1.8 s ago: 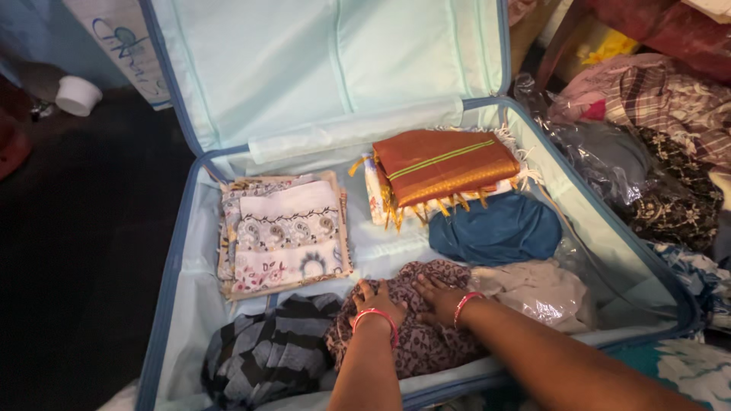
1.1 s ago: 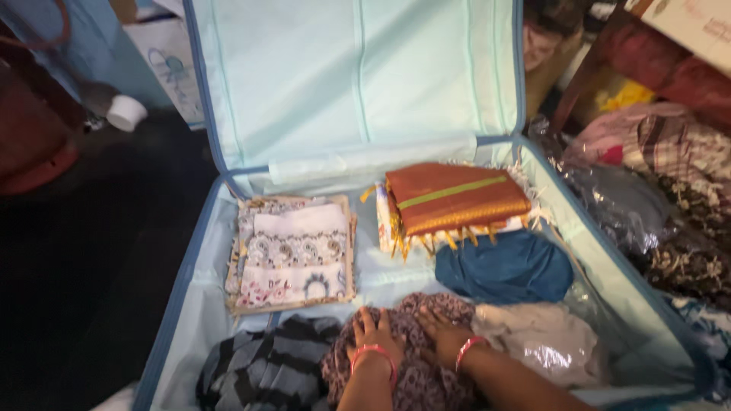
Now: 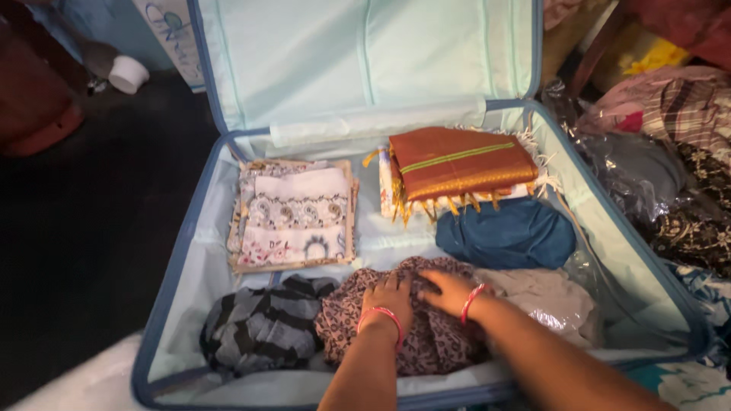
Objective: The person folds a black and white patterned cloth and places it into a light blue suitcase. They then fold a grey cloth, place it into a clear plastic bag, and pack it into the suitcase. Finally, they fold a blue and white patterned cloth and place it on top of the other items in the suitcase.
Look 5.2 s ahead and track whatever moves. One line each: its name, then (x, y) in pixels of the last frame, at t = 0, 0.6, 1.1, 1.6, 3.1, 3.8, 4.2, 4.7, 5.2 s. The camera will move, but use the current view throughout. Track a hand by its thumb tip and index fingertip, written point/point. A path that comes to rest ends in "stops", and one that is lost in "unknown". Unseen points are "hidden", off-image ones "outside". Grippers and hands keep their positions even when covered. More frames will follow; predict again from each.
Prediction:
black and white floral patterned cloth: (699, 215) (699, 215) (699, 215) outside (422, 227) (478, 193) (466, 216) (467, 202) (471, 166)
left hand: (405, 299)/(405, 273) (437, 239)/(430, 222) (520, 272)/(512, 244) (524, 279)/(520, 250) (367, 236)/(355, 221) (361, 214)/(342, 206) (450, 239)/(422, 231) (402, 214)/(404, 196) (384, 203)/(367, 168)
right hand: (421, 296)/(422, 271) (530, 231)/(529, 219) (616, 208)/(628, 197) (670, 228)/(721, 221) (477, 237)/(482, 214) (550, 177)/(526, 153) (509, 203)/(502, 189) (515, 193)/(515, 182) (564, 153)/(572, 147)

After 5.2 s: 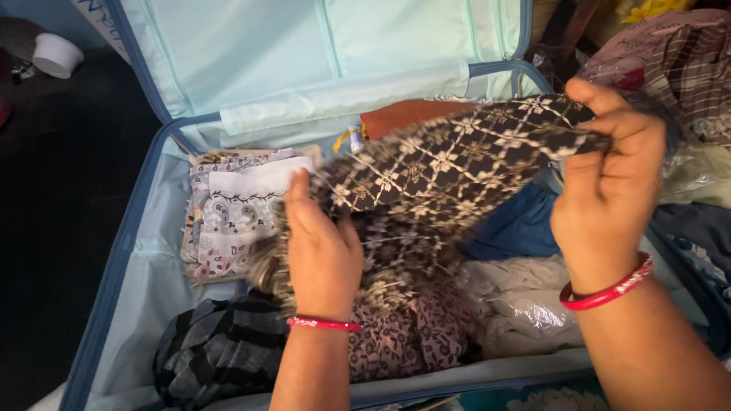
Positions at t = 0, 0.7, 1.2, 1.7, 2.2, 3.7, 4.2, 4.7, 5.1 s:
black and white floral patterned cloth: (417, 194) (427, 237) (381, 217) (403, 215) (403, 219) (412, 214) (433, 190) (447, 203) (438, 219)
left hand: (341, 214)/(314, 175) (387, 246)/(372, 214) (329, 212)/(261, 183) (339, 223)/(316, 228) (370, 247)/(341, 237) (326, 223)/(316, 227) (270, 225)/(274, 224) (315, 233)/(306, 220) (340, 262)/(347, 259)
right hand: (551, 139)/(561, 130) (469, 219)/(464, 194) (524, 203)/(519, 169) (523, 169)/(500, 160) (509, 200)/(510, 161) (492, 242)/(491, 191) (561, 158)/(572, 133) (597, 146)/(604, 134) (549, 188)/(561, 159)

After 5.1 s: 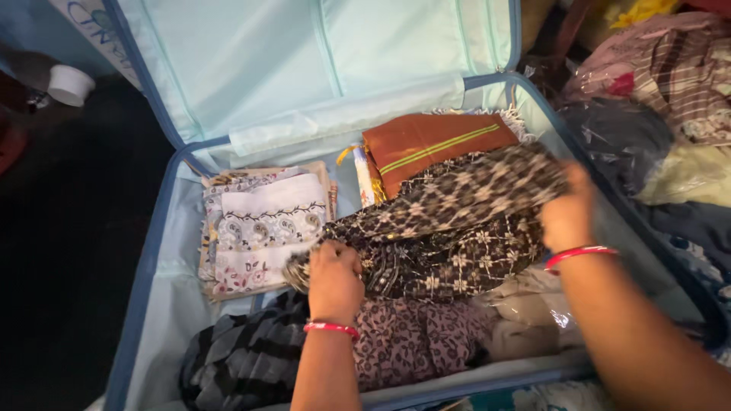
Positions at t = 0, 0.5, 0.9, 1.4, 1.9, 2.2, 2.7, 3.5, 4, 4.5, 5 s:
black and white floral patterned cloth: (440, 228) (443, 232) (421, 219) (432, 213) (398, 183) (387, 182) outside (412, 269) outside (445, 257) (435, 253)
left hand: (349, 273)/(356, 271) (363, 295)/(349, 292) (378, 292)/(367, 288) (278, 220)/(281, 219) (222, 171)/(211, 148) (219, 152)/(208, 132) outside (284, 356)/(296, 328) (91, 64)/(52, 38) (353, 357)/(355, 352) (353, 316)/(357, 298)
right hand: (544, 194)/(554, 167) (510, 185)/(518, 181) (484, 156)/(467, 142) (581, 161)/(589, 134) (563, 116)/(564, 93) (546, 123)/(544, 98) outside (591, 275)/(555, 246) outside (599, 289)/(578, 263) (452, 250)/(442, 210)

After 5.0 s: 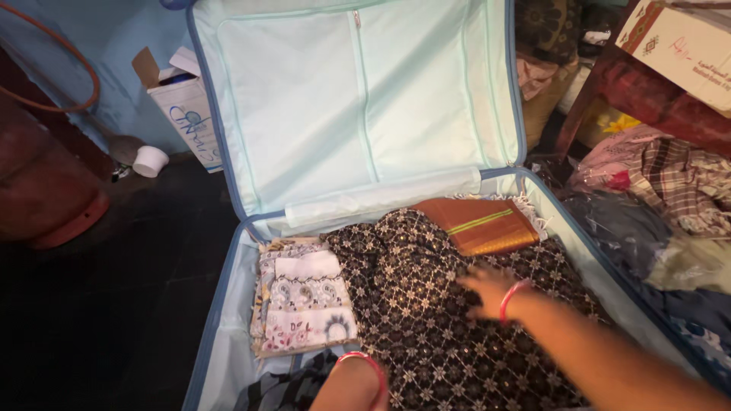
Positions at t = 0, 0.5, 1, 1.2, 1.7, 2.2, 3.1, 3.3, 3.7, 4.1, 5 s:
black and white floral patterned cloth: (457, 320) (449, 315) (442, 298) (445, 300) (452, 310) (448, 310) (446, 302) (451, 315) (453, 317) (464, 333) (466, 336)
left hand: (380, 379)/(383, 360) (473, 388)/(433, 344) (469, 382)/(430, 343) (470, 384)/(431, 344) (469, 384)/(435, 350) (468, 383)/(435, 360) (442, 375)/(425, 356) (355, 313)/(343, 300) (389, 321)/(359, 295) (381, 314)/(346, 291) (357, 309)/(318, 297)
right hand: (472, 317)/(461, 279) (432, 279)/(440, 246) (444, 197)/(449, 202) (489, 177)/(486, 186) (466, 273)/(461, 275) (420, 282)/(426, 277) (457, 206)/(455, 206) (460, 249)/(457, 237) (457, 252)/(441, 239) (465, 250)/(452, 239) (495, 313)/(485, 292)

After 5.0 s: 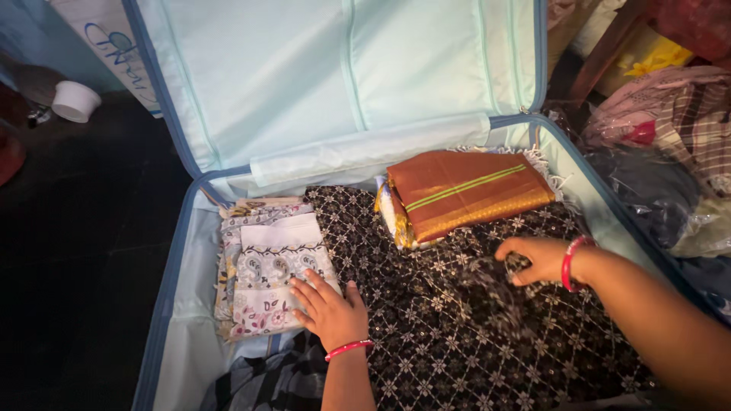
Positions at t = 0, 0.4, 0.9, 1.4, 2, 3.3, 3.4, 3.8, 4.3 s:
black and white floral patterned cloth: (474, 308) (470, 301) (471, 296) (497, 300) (488, 304) (483, 312) (486, 317) (503, 321) (506, 324)
left hand: (351, 284)/(306, 272) (394, 287)/(355, 262) (352, 242)/(335, 234) (450, 301)/(476, 267) (466, 328)/(425, 288) outside/(474, 336) outside/(475, 335) (511, 410)/(490, 350) outside/(481, 356)
right hand: (509, 283)/(497, 259) (487, 326)/(471, 309) (470, 340)/(458, 290) (469, 346)/(460, 296) (468, 320)/(486, 309) (564, 300)/(591, 288) (570, 302)/(596, 280) (498, 394)/(483, 361) outside/(484, 369)

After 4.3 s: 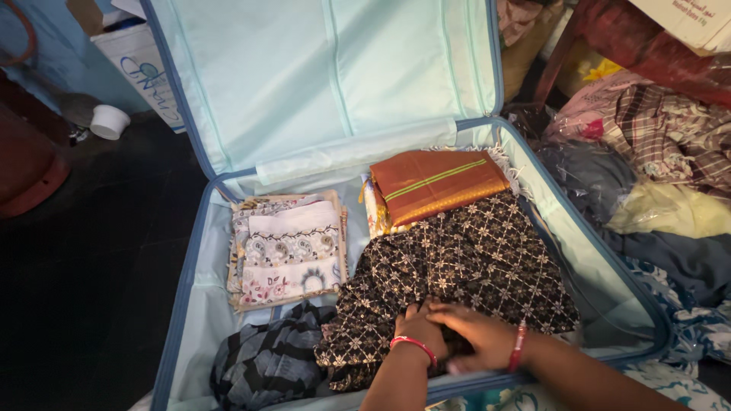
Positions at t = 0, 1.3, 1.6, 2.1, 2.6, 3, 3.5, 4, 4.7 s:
left hand: (443, 357)/(436, 310) (435, 341)/(428, 313) (438, 313)/(426, 289) (373, 270)/(349, 261) (400, 285)/(371, 260) (397, 279)/(383, 267) (395, 289)/(365, 259) (395, 276)/(376, 265) (394, 277)/(374, 255)
right hand: (452, 373)/(430, 312) (470, 375)/(422, 309) (434, 264)/(434, 244) (450, 241)/(458, 226) (428, 261)/(442, 237) (425, 244)/(440, 228) (436, 248)/(448, 223) (443, 252)/(451, 232) (456, 250)/(466, 227)

